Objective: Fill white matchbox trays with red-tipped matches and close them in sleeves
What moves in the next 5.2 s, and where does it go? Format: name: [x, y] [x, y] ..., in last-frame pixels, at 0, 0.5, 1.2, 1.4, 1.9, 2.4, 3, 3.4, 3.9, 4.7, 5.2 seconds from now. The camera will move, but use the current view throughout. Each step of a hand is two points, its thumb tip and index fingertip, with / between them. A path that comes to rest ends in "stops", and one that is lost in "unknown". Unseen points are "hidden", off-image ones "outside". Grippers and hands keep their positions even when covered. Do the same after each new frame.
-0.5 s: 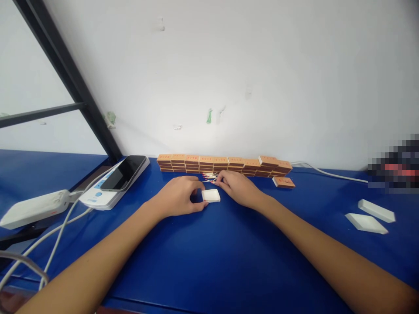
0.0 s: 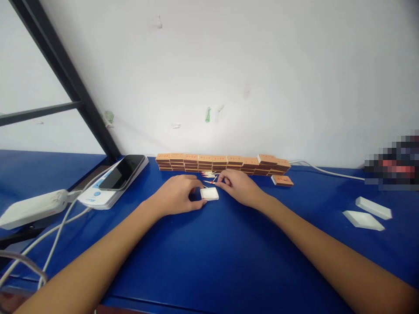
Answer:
white matchbox tray: [209, 194] [210, 193] [211, 197] [212, 197] [214, 203] [205, 194] [202, 198] [202, 199] [203, 197] stops
red-tipped match: hidden hidden hidden [217, 183] [209, 183] [204, 192] hidden hidden hidden hidden hidden
red-tipped match: hidden hidden hidden hidden hidden hidden hidden [210, 185] [212, 182] [204, 194] hidden
left hand: [204, 202]/[204, 193] [205, 202]/[205, 193] [207, 206]/[207, 195] [207, 207]/[207, 196] [207, 212]/[207, 201] [199, 203]/[198, 194] [195, 206]/[195, 199] [195, 207]/[195, 200] [197, 204]/[196, 198] [199, 204]/[199, 196] [199, 205]/[199, 196]
right hand: [217, 183]/[220, 185] [220, 184]/[222, 188] [221, 183]/[220, 182] [222, 182]/[225, 185] [214, 183]/[217, 185] [213, 188]/[214, 191] [203, 185]/[206, 187] [213, 184]/[216, 186] [216, 181]/[218, 181] [211, 187]/[212, 191] [214, 180]/[215, 182]

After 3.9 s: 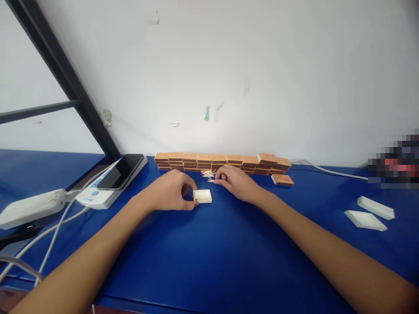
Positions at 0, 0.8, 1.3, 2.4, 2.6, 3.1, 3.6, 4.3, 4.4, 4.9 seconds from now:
red-tipped match: [211, 181] [203, 193] hidden hidden hidden hidden hidden hidden hidden hidden
red-tipped match: hidden hidden hidden hidden [206, 176] [207, 178] [202, 191] hidden hidden hidden
red-tipped match: hidden hidden hidden hidden hidden hidden hidden [210, 180] [210, 180] [223, 191]
right hand: [216, 181]/[217, 181] [210, 186]/[211, 190] [213, 179]/[214, 181] [209, 183]/[211, 185] [211, 177]/[211, 178] [211, 178]/[211, 179] [209, 186]/[209, 190] [215, 178]/[216, 181] [217, 178]/[218, 181] [221, 181]/[223, 184]

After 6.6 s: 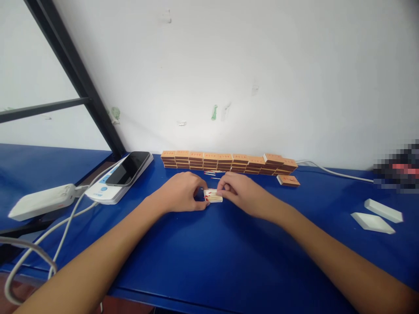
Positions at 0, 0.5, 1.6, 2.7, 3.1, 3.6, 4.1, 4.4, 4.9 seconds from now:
white matchbox tray: [213, 196] [212, 201] [211, 202] [207, 202] [209, 205] [210, 205] [215, 202] stops
red-tipped match: [217, 178] [215, 180] [223, 184] hidden hidden hidden hidden hidden hidden
left hand: [206, 204]/[206, 195] [206, 209]/[206, 200] [214, 181]/[207, 195] [212, 215]/[209, 201] [216, 219]/[215, 204] [204, 213]/[207, 200] [214, 210]/[211, 199] [212, 211]/[210, 200] [210, 210]/[208, 200]
right hand: [220, 190]/[221, 193] [220, 179]/[221, 182] [230, 182]/[231, 186] [225, 195]/[220, 200] [226, 191]/[234, 194] [228, 198]/[229, 201] [223, 197]/[222, 200] [218, 177]/[214, 175] [213, 175]/[211, 175]

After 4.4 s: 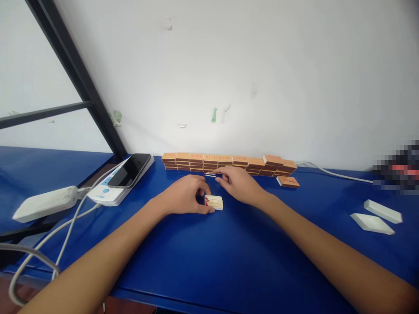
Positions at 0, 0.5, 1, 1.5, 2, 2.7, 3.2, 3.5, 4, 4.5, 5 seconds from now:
red-tipped match: [210, 175] [210, 176] [209, 180] [213, 184] [209, 193] hidden hidden hidden hidden hidden hidden
red-tipped match: hidden hidden hidden hidden hidden [223, 182] [220, 183] [211, 195] hidden hidden hidden
red-tipped match: hidden hidden hidden hidden hidden [218, 180] [218, 180] [218, 180] [217, 179] [214, 179] [211, 192]
left hand: [212, 212]/[211, 201] [211, 212]/[209, 201] [211, 210]/[209, 200] [210, 208]/[207, 198] [211, 206]/[205, 196] [217, 209]/[209, 191] [207, 212]/[205, 194] [205, 208]/[205, 197] [204, 206]/[206, 196] stops
right hand: [218, 179]/[214, 177] [214, 177]/[211, 176] [211, 179]/[213, 180] [213, 182]/[215, 184] [212, 188]/[213, 191] [230, 181]/[230, 184] [228, 182]/[228, 185] [219, 193]/[219, 196] [221, 179]/[221, 181] [218, 178]/[220, 180] [217, 191]/[218, 194]

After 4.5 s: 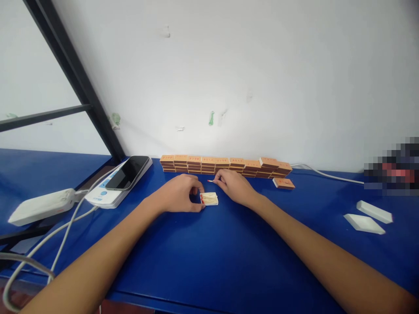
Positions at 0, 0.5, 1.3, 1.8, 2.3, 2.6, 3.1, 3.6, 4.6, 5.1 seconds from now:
white matchbox tray: [209, 199] [209, 198] [211, 201] [211, 201] [216, 200] [218, 201] [220, 199] [220, 199] [221, 200] hidden
orange matchbox sleeve: [283, 184] [283, 184] [283, 184] [283, 184] [283, 184] [283, 184] [287, 180] [279, 184] [243, 200] [236, 204]
red-tipped match: [211, 181] [208, 194] hidden hidden hidden hidden hidden hidden hidden hidden
left hand: [202, 208]/[203, 198] [202, 205]/[204, 196] [205, 207]/[201, 202] [204, 208]/[204, 200] [209, 208]/[211, 199] [215, 209]/[216, 194] [220, 209]/[215, 198] [220, 207]/[216, 196] [221, 210]/[218, 199] [232, 221]/[228, 198]
right hand: [216, 180]/[217, 183] [214, 193]/[215, 196] [210, 198]/[204, 201] [218, 197]/[206, 200] [274, 177]/[274, 181] [323, 186]/[322, 181] [293, 193]/[288, 182] [271, 188]/[280, 189] [241, 209]/[238, 200] [232, 216]/[226, 200]

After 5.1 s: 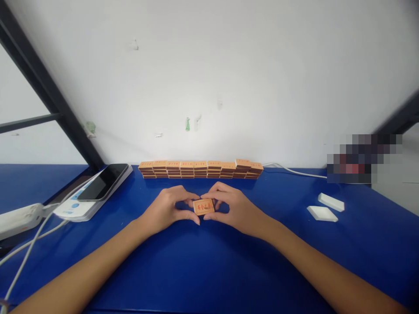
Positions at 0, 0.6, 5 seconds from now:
orange matchbox sleeve: [204, 207] [190, 186] [146, 162]
left hand: [202, 223]/[201, 202] [186, 192]/[185, 181] unknown
right hand: [204, 218]/[199, 204] [209, 205]/[203, 192] unknown

